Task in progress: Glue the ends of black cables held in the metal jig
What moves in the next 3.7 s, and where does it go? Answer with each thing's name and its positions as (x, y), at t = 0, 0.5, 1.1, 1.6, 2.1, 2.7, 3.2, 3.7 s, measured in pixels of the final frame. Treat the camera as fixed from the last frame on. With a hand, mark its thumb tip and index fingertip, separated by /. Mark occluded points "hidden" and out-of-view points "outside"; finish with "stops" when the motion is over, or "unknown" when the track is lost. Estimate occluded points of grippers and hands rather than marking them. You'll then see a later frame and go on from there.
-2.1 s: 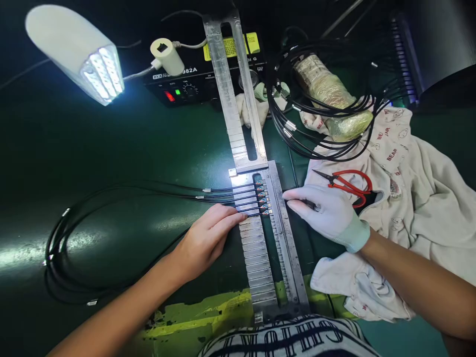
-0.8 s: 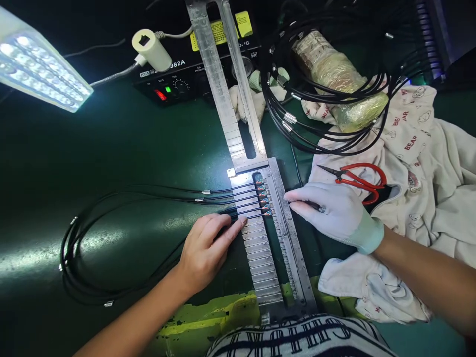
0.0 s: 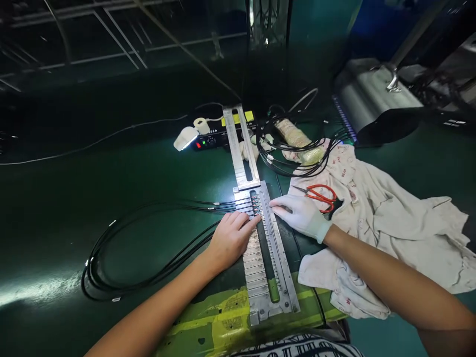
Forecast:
coiled bundle of black cables: (294, 151) (294, 151) (294, 151) (294, 151) (294, 151) (301, 140) (353, 120) (354, 135)
plastic-wrapped cardboard sleeve: (298, 141) (298, 141) (298, 141) (298, 141) (298, 141) (298, 141) (298, 142) (286, 145)
left hand: (250, 227)/(259, 218) (235, 229)/(244, 221) (230, 229)/(245, 223) (231, 229)/(245, 223) (240, 230)/(253, 221) (261, 214)/(271, 209) (302, 156)/(296, 149) (303, 136)/(294, 136)
right hand: (273, 207)/(268, 206) (274, 207)/(269, 205) (274, 207)/(269, 205) (274, 207)/(268, 205) (274, 207)/(269, 205) (266, 163)/(266, 136) (382, 116)/(371, 117) (381, 133)/(372, 134)

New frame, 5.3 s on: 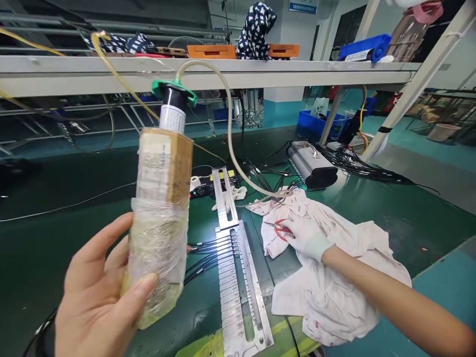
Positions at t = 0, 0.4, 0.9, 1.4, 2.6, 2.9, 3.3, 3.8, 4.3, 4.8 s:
plastic-wrapped cardboard sleeve: (159, 223) (180, 212) (285, 258) (253, 263) (252, 196) stops
black glue syringe with green cap and hose: (173, 117) (192, 111) (314, 212) (354, 194) (254, 212) (263, 218) (257, 224) stops
red-handled scissors: (281, 229) (299, 212) (300, 213) stops
left hand: (166, 264)/(132, 215) (183, 267)/(151, 222) (263, 311)/(279, 271) (239, 265)/(249, 238) (220, 228)/(221, 224) stops
right hand: (285, 237)/(279, 229) (297, 220)/(293, 216) (322, 211)/(289, 212) (375, 178)/(339, 182) (243, 219)/(247, 214) (245, 227)/(246, 214) (243, 235)/(237, 223) stops

